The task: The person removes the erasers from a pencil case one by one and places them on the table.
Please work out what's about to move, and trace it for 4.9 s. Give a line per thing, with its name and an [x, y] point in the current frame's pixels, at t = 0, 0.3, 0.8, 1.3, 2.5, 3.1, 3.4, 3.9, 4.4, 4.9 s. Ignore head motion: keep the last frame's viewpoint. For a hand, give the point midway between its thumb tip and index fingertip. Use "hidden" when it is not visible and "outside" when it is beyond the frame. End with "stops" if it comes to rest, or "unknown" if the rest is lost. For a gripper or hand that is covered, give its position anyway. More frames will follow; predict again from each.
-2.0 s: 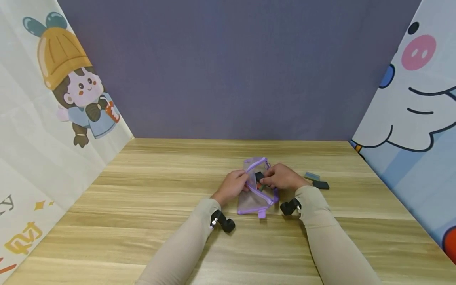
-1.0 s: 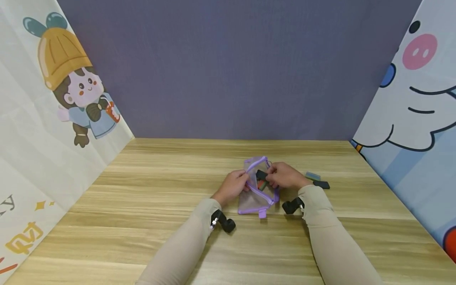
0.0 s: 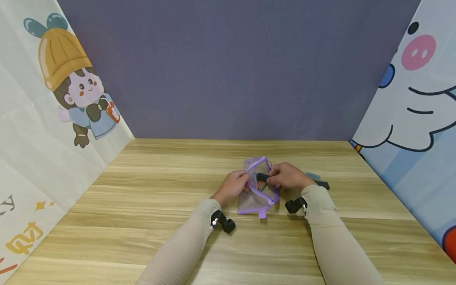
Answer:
purple mesh pencil case: [257, 188] [257, 188] [257, 187] [257, 187] [258, 187] [259, 188] [259, 187] [259, 186] [262, 180] [267, 171]
black eraser: [264, 177] [263, 177] [263, 175] [263, 173] [267, 173] [273, 165] [275, 163] [277, 160] [286, 150] [295, 144]
left hand: [252, 180] [252, 180] [252, 181] [252, 180] [253, 181] [253, 181] [252, 181] [253, 180] [257, 174] [261, 166]
right hand: [271, 181] [270, 180] [270, 176] [270, 173] [274, 175] [279, 167] [281, 165] [284, 160] [293, 152] [301, 144]

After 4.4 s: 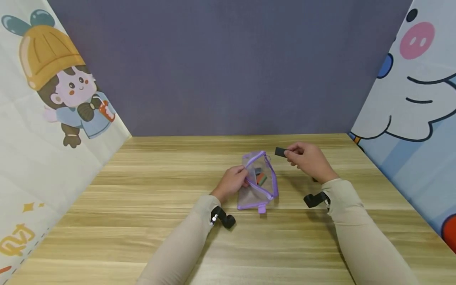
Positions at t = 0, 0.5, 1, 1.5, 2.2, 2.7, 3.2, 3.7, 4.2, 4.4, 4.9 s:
purple mesh pencil case: [256, 182] [261, 173] stops
black eraser: [281, 152] [291, 145] [296, 147] [298, 149] [302, 154] [303, 155] [303, 158] [304, 161] stops
left hand: [251, 176] [256, 168] stops
right hand: [288, 154] [298, 145] [303, 146] [305, 148] [310, 151] [311, 153] [312, 154] [311, 156] [312, 158] stops

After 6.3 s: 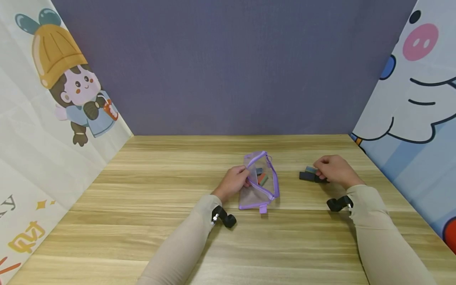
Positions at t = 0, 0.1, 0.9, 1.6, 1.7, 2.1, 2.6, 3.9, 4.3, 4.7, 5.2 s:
right hand: [318, 165] [318, 164] [311, 164] [293, 163] [291, 163] [286, 164] [277, 167] [271, 172] [268, 173] stops

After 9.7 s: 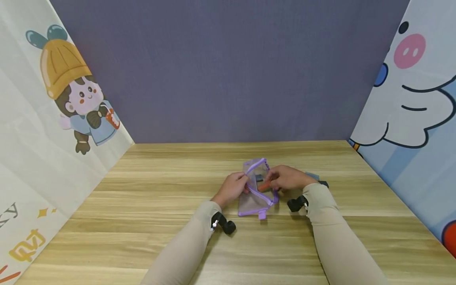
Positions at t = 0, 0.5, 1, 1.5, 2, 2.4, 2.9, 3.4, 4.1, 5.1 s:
orange and green eraser: [264, 187] [265, 186] [265, 183] [265, 182] [266, 181] [267, 180] [268, 179] [269, 177] [270, 174] [272, 170]
right hand: [271, 185] [271, 184] [272, 179] [271, 178] [272, 176] [273, 176] [274, 176] [275, 175] [278, 172] [278, 167]

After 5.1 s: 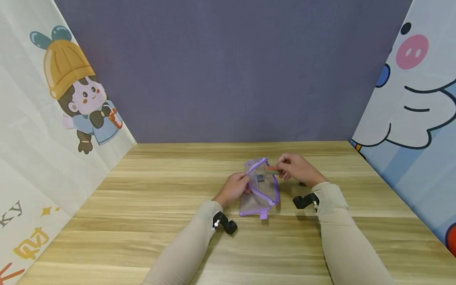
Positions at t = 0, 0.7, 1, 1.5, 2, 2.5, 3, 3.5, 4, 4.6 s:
orange and green eraser: [273, 170] [276, 170] [278, 172] [282, 174] [286, 175] [291, 177] [295, 179] [299, 181] [304, 183] [310, 184]
right hand: [279, 167] [281, 167] [285, 168] [288, 171] [293, 173] [298, 175] [302, 177] [305, 177] [309, 177] [315, 178]

